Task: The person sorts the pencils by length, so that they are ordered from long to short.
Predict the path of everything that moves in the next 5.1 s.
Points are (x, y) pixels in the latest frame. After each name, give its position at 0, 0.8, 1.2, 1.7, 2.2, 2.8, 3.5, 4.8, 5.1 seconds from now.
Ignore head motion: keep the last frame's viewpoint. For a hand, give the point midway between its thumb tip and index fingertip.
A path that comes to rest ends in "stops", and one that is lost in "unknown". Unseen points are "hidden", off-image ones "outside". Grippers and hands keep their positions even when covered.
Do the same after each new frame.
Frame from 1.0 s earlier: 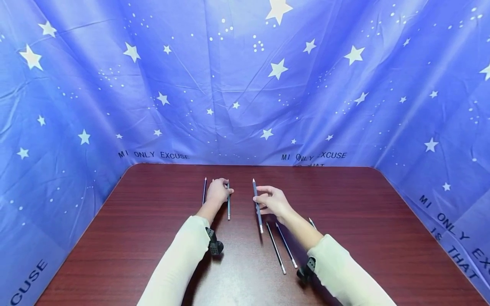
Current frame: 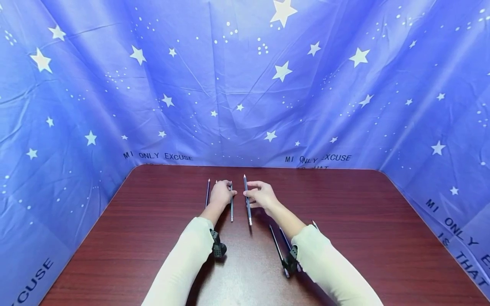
left hand: (237, 188) (237, 188) (237, 188) (237, 188) (237, 188) (237, 188) (237, 188) (242, 188) (247, 191)
right hand: (248, 189) (245, 189) (246, 191) (244, 191) (243, 190) (244, 190) (243, 192) (255, 192) (260, 194)

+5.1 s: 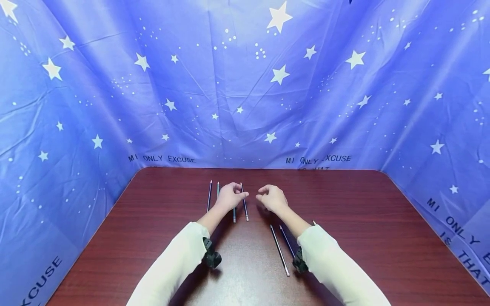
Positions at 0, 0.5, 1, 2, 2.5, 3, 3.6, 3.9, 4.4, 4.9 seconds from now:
black pencil: (279, 250) (279, 250) (279, 250) (281, 250) (280, 249) (273, 249) (268, 247) (268, 246) (265, 244) (263, 239)
left hand: (248, 191) (257, 201) (269, 218) (279, 237) (281, 238) (277, 237) (274, 235) (274, 235) (273, 232) (268, 224)
right hand: (261, 195) (273, 201) (281, 214) (285, 234) (286, 235) (285, 238) (286, 238) (286, 238) (286, 237) (286, 231)

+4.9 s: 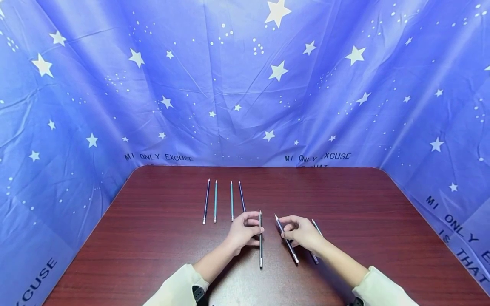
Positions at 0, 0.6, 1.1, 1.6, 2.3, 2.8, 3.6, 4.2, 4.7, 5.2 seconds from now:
black pencil: (261, 240) (260, 236) (261, 235) (262, 231) (261, 216) (258, 208) (254, 201) stops
left hand: (266, 223) (263, 220) (264, 219) (265, 215) (264, 201) (261, 195) (257, 188) stops

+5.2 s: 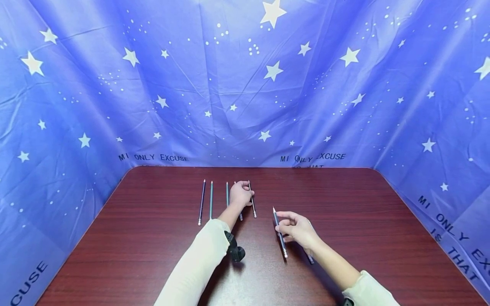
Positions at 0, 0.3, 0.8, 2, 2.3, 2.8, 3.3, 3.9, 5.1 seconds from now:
blue pencil: (279, 233) (279, 230) (281, 226) (275, 206) (272, 203) (269, 199) (266, 199) (264, 197) (261, 200)
right hand: (280, 223) (280, 222) (282, 217) (277, 197) (274, 195) (270, 191) (268, 192) (264, 192) (261, 194)

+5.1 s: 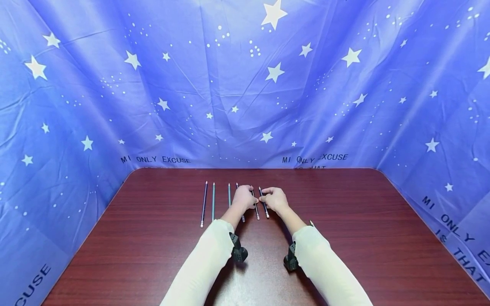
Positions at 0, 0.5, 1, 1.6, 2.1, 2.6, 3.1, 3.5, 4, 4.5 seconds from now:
teal pencil: (312, 224) (312, 224) (312, 224) (312, 224) (312, 224) (312, 224) (312, 224) (312, 224) (332, 250) (334, 250)
left hand: (259, 196) (259, 196) (259, 195) (263, 195) (272, 200) (284, 214) (296, 229) (301, 235) (305, 237) (307, 238)
right hand: (264, 196) (264, 196) (265, 195) (274, 192) (285, 196) (297, 206) (308, 214) (314, 223) (316, 230) (317, 232)

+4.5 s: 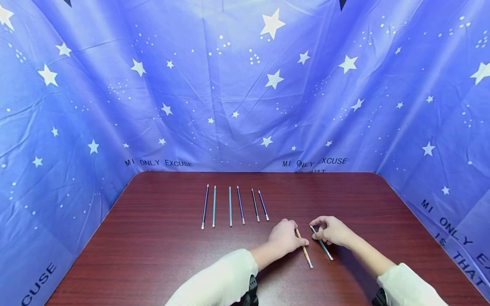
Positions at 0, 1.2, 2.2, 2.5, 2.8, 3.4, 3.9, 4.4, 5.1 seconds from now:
yellow pencil: (304, 247) (295, 245) (289, 236) (288, 235) (289, 235) (287, 229) (283, 221) (281, 213) (277, 203)
teal pencil: (322, 242) (319, 241) (312, 233) (309, 232) (309, 232) (309, 231) (310, 229) (308, 228) (305, 229)
left hand: (306, 240) (304, 237) (293, 226) (292, 226) (292, 225) (290, 220) (286, 212) (284, 204) (280, 194)
right hand: (316, 234) (319, 233) (312, 225) (310, 223) (308, 222) (309, 222) (310, 221) (308, 220) (305, 221)

